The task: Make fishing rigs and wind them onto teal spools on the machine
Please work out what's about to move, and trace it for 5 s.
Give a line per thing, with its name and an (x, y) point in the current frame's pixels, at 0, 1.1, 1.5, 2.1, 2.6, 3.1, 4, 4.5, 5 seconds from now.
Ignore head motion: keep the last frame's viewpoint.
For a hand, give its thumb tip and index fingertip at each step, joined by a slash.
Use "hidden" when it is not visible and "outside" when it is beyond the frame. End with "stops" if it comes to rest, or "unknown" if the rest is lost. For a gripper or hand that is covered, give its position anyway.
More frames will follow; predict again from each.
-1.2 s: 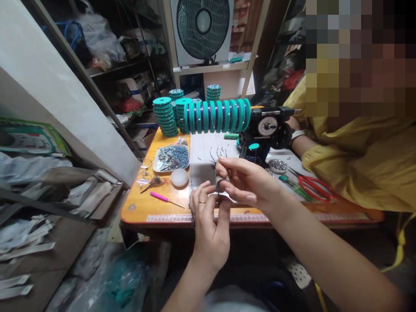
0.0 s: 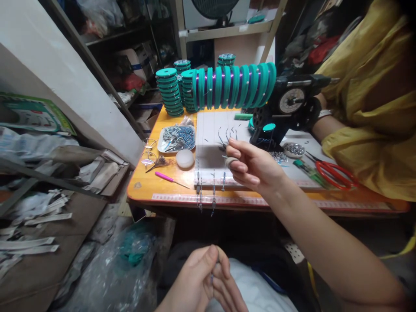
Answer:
fishing rig with dark sinker and blue beads: (213, 276) (229, 186) (227, 185) (227, 194) (224, 233) (219, 250) (219, 229) (221, 230) (217, 199)
left hand: (211, 243)/(227, 273) (230, 167)/(243, 179) (228, 169)/(241, 180) (230, 167)/(238, 184) (225, 198)/(235, 215) (218, 221)/(228, 242) (213, 229)/(236, 248) (218, 228)/(237, 244) (228, 200)/(227, 175)
right hand: (227, 138)/(238, 155) (229, 141)/(214, 152) (232, 138)/(226, 155) (230, 130)/(244, 149) (232, 132)/(246, 146) (229, 130)/(244, 148) (238, 125)/(253, 145) (243, 120)/(251, 143) (234, 136)/(216, 147)

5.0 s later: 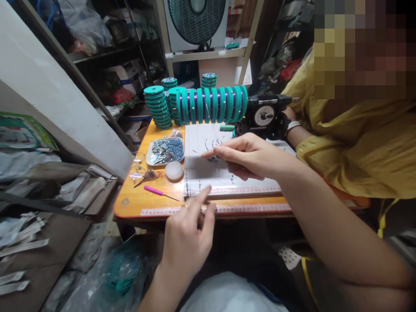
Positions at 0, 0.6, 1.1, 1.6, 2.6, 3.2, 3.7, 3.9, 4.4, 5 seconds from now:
fishing rig with dark sinker and blue beads: (205, 211) (218, 217) (217, 251) (215, 242) (221, 172) (214, 226) (217, 239) (216, 235) (213, 235) (207, 223)
left hand: (215, 210)/(213, 186) (225, 185)/(235, 196) (220, 218)/(233, 234) (218, 221)/(224, 238) (226, 154)/(223, 163) (219, 205)/(222, 215) (219, 216)/(222, 224) (217, 215)/(218, 222) (213, 210)/(218, 216) (214, 226)/(203, 208)
right hand: (215, 151)/(200, 161) (220, 137)/(234, 152) (217, 141)/(229, 154) (221, 136)/(235, 152) (219, 141)/(206, 153) (216, 126)/(227, 140) (215, 126)/(226, 140) (215, 125)/(226, 140) (217, 124)/(226, 140) (207, 142)/(203, 136)

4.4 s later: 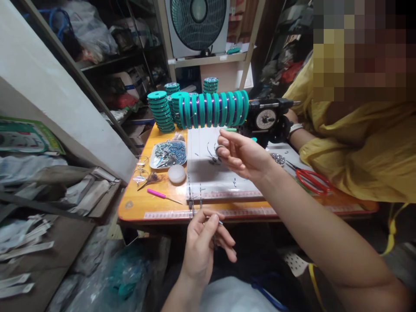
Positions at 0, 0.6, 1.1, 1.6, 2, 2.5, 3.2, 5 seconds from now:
fishing rig with dark sinker and blue beads: (216, 238) (210, 226) (214, 221) stops
fishing rig with dark sinker and blue beads: hidden hidden hidden (217, 163) (229, 199) (226, 218) (226, 250) (226, 218)
left hand: (216, 213)/(221, 220) (217, 230)/(206, 211) (210, 245)/(206, 220) (212, 223)/(212, 223) (221, 196)/(237, 193) (221, 208)/(234, 229) (220, 228)/(233, 253) (228, 196)/(235, 195)
right hand: (218, 128)/(228, 144) (209, 146)/(205, 139) (217, 146)/(214, 140) (215, 160)/(216, 169) (233, 154)/(234, 174) (221, 165)/(229, 184) (223, 164)/(233, 184) unknown

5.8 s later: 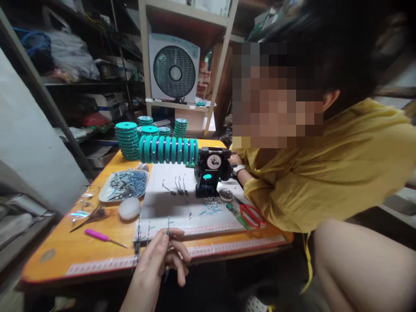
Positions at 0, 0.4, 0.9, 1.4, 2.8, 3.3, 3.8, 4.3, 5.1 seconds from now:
fishing rig with dark sinker and blue beads: (167, 260) (165, 244) (165, 250) (162, 283) (158, 286) (159, 291) (157, 288) (172, 244) (164, 254)
left hand: (171, 232)/(184, 234) (163, 229)/(179, 229) (166, 227)/(175, 242) (167, 238)/(175, 254) (159, 268)/(173, 287) (160, 271)/(175, 290) (159, 271)/(175, 289) (164, 247)/(174, 232) (169, 221)/(179, 232)

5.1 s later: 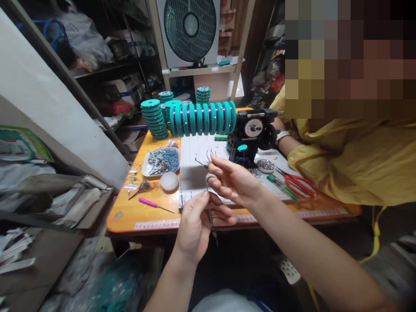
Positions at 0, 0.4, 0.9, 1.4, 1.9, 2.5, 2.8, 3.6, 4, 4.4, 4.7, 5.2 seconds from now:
fishing rig with dark sinker and blue beads: (211, 221) (214, 228) (213, 224) (216, 224) (217, 212) (217, 220) (219, 217) (217, 217) (212, 210) (212, 213) (212, 215) (212, 220)
fishing rig with dark sinker and blue beads: hidden hidden hidden hidden hidden hidden hidden hidden hidden (218, 164) (221, 185) (221, 226)
left hand: (210, 191)/(223, 202) (212, 199)/(223, 211) (212, 200)/(222, 210) (212, 201)/(223, 213) (212, 183)/(222, 190) (213, 192)/(218, 203) (212, 193)/(222, 193) (217, 188)/(218, 198) (210, 194)/(215, 193) (217, 207)/(200, 186) (218, 194)/(218, 176) (219, 216)/(232, 239)
right hand: (211, 157)/(219, 173) (210, 156)/(220, 174) (211, 155)/(221, 175) (214, 154)/(221, 175) (211, 157)/(198, 169) (211, 152)/(220, 169) (214, 152)/(223, 169) (214, 151)/(223, 169) (208, 146)/(202, 142) (213, 150)/(213, 162) (227, 150)/(225, 167) (219, 159)/(229, 177)

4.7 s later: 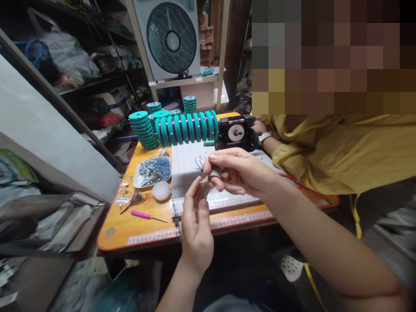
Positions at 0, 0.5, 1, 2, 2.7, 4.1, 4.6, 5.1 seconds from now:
fishing rig with dark sinker and blue beads: (207, 191) (212, 230) (215, 271) (211, 208) (212, 220) (208, 264) (210, 267) (208, 262)
left hand: (206, 199)/(205, 182) (209, 221)/(222, 242) (205, 254)/(224, 282) (208, 209)/(214, 197) (210, 204)/(223, 220) (204, 244)/(226, 247) (204, 245)/(222, 268) (207, 241)/(227, 250)
right hand: (208, 158)/(208, 173) (206, 165)/(216, 182) (207, 167)/(217, 183) (206, 169)/(197, 182) (206, 162)/(218, 178) (209, 160)/(221, 176) (211, 159)/(222, 174) (212, 157)/(225, 174)

